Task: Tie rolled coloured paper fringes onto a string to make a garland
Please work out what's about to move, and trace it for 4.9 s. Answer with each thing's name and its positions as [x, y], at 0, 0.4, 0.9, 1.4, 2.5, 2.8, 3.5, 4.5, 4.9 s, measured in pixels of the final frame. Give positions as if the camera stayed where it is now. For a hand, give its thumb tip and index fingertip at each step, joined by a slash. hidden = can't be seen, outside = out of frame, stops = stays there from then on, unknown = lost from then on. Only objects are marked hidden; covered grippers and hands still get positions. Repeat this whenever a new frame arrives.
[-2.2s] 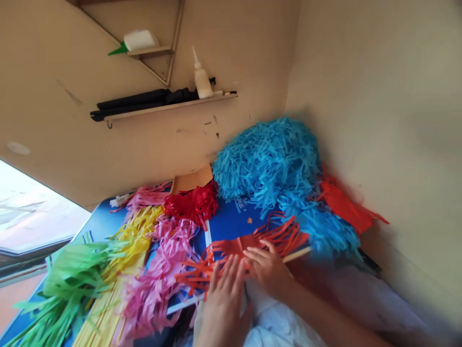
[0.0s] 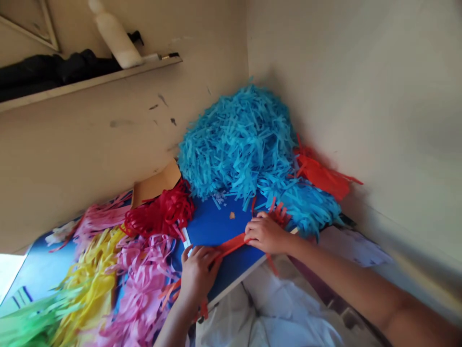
left hand: [218, 256]/[222, 254] [218, 246]/[218, 255] [218, 247]/[217, 256] [218, 252]/[226, 252] [217, 257]/[218, 260] [216, 255]/[217, 262] [218, 256]/[227, 255] [217, 259]/[219, 261] [215, 257]/[215, 262]
right hand: [246, 242]/[247, 244] [245, 235]/[251, 237] [245, 235]/[252, 237] [242, 237]/[239, 237] [242, 238]/[246, 237] [242, 234]/[247, 234] [236, 242]/[239, 244] [241, 237]/[244, 237] [242, 234]/[246, 235]

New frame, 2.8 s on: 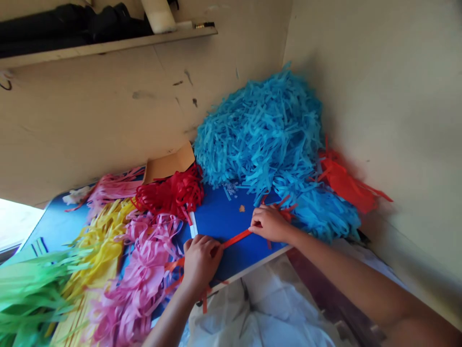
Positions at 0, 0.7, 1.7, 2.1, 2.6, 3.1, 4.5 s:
orange paper fringe: [236, 238] [235, 238] [236, 240] [235, 241] [239, 238] [231, 239] [235, 330]
left hand: [221, 244]/[221, 251] [223, 246]/[232, 246] [221, 248]/[223, 250] [220, 246]/[219, 251] [229, 246]/[234, 244] [226, 240]/[228, 249] [233, 335]/[236, 335]
right hand: [249, 228]/[255, 230] [243, 235]/[246, 238] [249, 231]/[251, 231] [250, 229]/[253, 230] [248, 232]/[245, 229] [236, 239]/[240, 239] outside/[249, 325]

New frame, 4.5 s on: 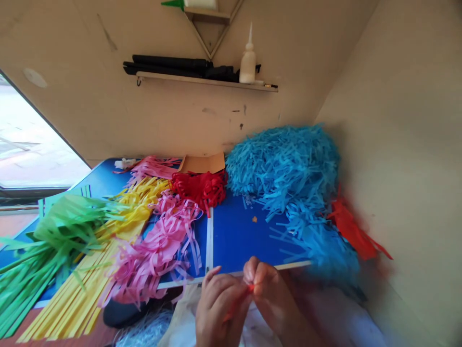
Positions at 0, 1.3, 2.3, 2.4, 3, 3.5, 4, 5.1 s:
orange paper fringe: [250, 288] [225, 294] [234, 310] [235, 310] [237, 309] [229, 301] [231, 314] hidden
white string: hidden hidden hidden hidden hidden hidden [259, 309] [323, 292]
left hand: [245, 294]/[249, 292] [228, 271]/[228, 280] [235, 282]/[238, 284] [236, 285]/[236, 280] [240, 290]/[243, 287] [240, 288]/[245, 294] [236, 295]/[231, 298] unknown
right hand: [256, 295]/[260, 291] [252, 208]/[249, 209] [245, 279]/[246, 278] [245, 281]/[248, 275] [251, 284]/[252, 283] [251, 286]/[249, 287] [264, 330]/[269, 338] [427, 281]/[419, 278]

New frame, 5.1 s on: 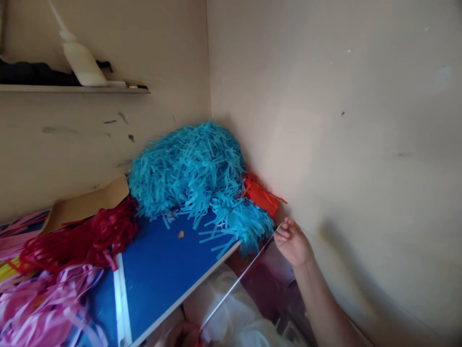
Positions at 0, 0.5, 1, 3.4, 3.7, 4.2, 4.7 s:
white string: [240, 278] [196, 324] [192, 330] [207, 324] [216, 320] [215, 325] [205, 284]
right hand: [290, 221]/[288, 220] [197, 325]/[202, 341] [187, 331]/outside [151, 335]/[158, 334] [162, 328]/[160, 336] [170, 328]/[166, 336] [189, 305]/[193, 337]

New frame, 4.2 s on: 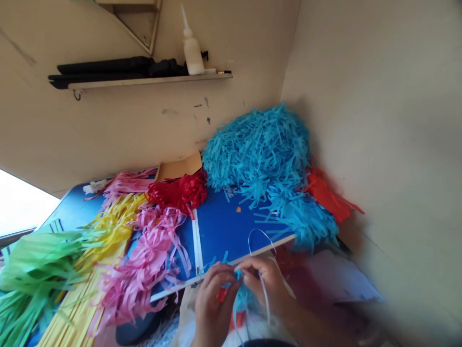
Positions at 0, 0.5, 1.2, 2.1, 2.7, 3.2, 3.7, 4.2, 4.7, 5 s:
white string: [264, 289] [256, 254] [241, 274] [240, 261] [306, 274] [284, 238] hidden hidden hidden hidden
blue paper tassel: [240, 294] [233, 309] [231, 318] [236, 326] [177, 330] [189, 313] hidden hidden hidden hidden
left hand: [234, 281]/[235, 285] [231, 273]/[229, 275] [233, 270]/[234, 282] [241, 285]/[238, 280] [228, 304]/[235, 305] unknown
right hand: [239, 272]/[234, 276] [252, 263]/[251, 288] [249, 287]/[255, 315] [239, 270]/[240, 282] unknown

